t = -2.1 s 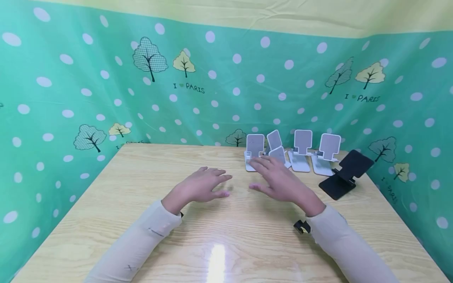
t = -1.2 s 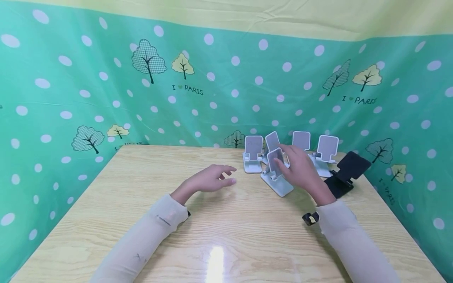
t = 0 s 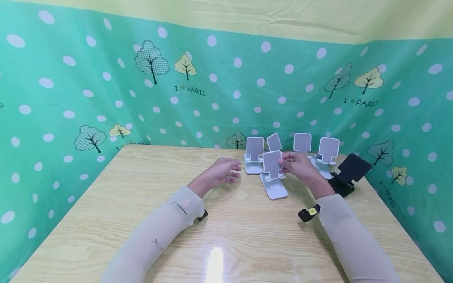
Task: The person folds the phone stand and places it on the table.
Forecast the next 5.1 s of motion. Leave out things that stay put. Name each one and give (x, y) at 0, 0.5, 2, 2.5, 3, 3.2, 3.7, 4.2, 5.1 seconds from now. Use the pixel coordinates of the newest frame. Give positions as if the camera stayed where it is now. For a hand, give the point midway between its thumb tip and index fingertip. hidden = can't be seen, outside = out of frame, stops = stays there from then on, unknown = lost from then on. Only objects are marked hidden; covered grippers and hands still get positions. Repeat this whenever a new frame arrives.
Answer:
white folding phone stand: (273, 175) (264, 172) (245, 146) (237, 145) (234, 145) (234, 143) (228, 143) (226, 143) (225, 143)
left hand: (238, 164) (239, 164) (229, 153) (224, 152) (223, 153) (223, 153) (222, 152) stops
right hand: (277, 162) (270, 158) (250, 132) (241, 123) (237, 125) (237, 125) (235, 124) stops

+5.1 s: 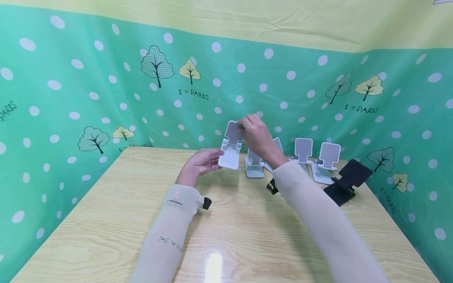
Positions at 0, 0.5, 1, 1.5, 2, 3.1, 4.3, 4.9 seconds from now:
right hand: (236, 127) (236, 129) (235, 130) (236, 133) (236, 135) (234, 139) (229, 149) (229, 152)

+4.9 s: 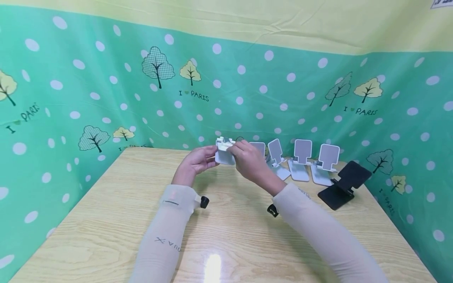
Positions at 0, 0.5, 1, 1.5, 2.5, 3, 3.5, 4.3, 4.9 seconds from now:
white folding phone stand: (225, 151) (225, 150) (224, 149) (224, 149) (223, 150) (223, 153) (224, 156) (212, 161) (204, 164)
white folding phone stand: (258, 149) (258, 149) (258, 149) (258, 149) (258, 149) (258, 149) (258, 149) (258, 149) (253, 158)
left hand: (215, 148) (214, 148) (213, 146) (216, 148) (215, 149) (216, 152) (215, 155) (203, 160) (196, 162)
right hand: (229, 153) (228, 158) (224, 159) (225, 161) (224, 164) (224, 168) (240, 164) (257, 161) (256, 159)

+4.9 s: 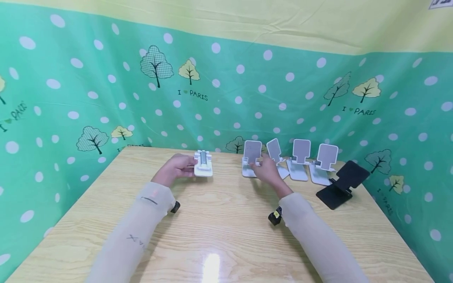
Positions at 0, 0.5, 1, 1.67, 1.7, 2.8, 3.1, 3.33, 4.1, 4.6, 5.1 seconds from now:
white folding phone stand: (203, 164) (186, 166) (164, 168) (149, 168) stops
white folding phone stand: (251, 159) (249, 158) (249, 157) (240, 159) (240, 159) (235, 163) (236, 164) (236, 163) (230, 161) (225, 157) (226, 152)
left hand: (194, 162) (176, 164) (153, 167) (135, 166) (135, 166) (132, 158) (140, 151) (149, 147) (195, 151) (210, 155) (216, 157)
right hand: (254, 159) (251, 157) (252, 150) (247, 151) (246, 152) (243, 155) (243, 154) (243, 154) (237, 151) (233, 148) (235, 142)

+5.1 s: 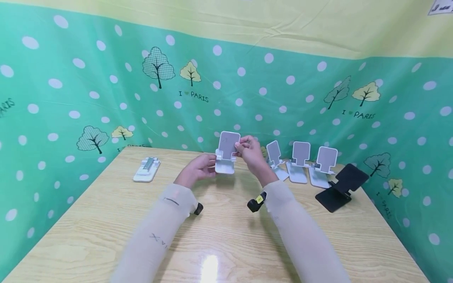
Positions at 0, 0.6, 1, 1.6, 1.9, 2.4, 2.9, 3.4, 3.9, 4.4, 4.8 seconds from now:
left hand: (216, 158) (224, 160) stops
right hand: (235, 143) (237, 133) (233, 138) stops

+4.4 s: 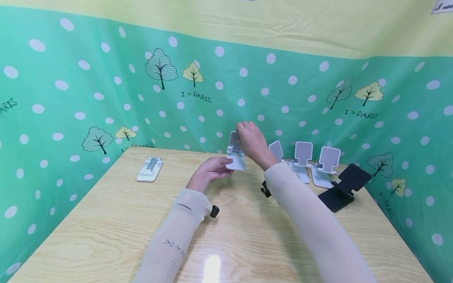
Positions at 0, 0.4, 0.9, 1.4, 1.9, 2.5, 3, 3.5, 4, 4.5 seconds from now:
white folding phone stand: (236, 151) (235, 152) (234, 153) (233, 155) (232, 157) (230, 158) (228, 158) (225, 158) stops
left hand: (230, 161) (228, 161) (227, 162) (227, 163) (226, 163) (225, 163) (224, 162) (221, 159) (217, 157) (215, 156)
right hand: (236, 137) (235, 137) (237, 138) (237, 142) (235, 144) (234, 149) (232, 151) (228, 155) (226, 158) (225, 161)

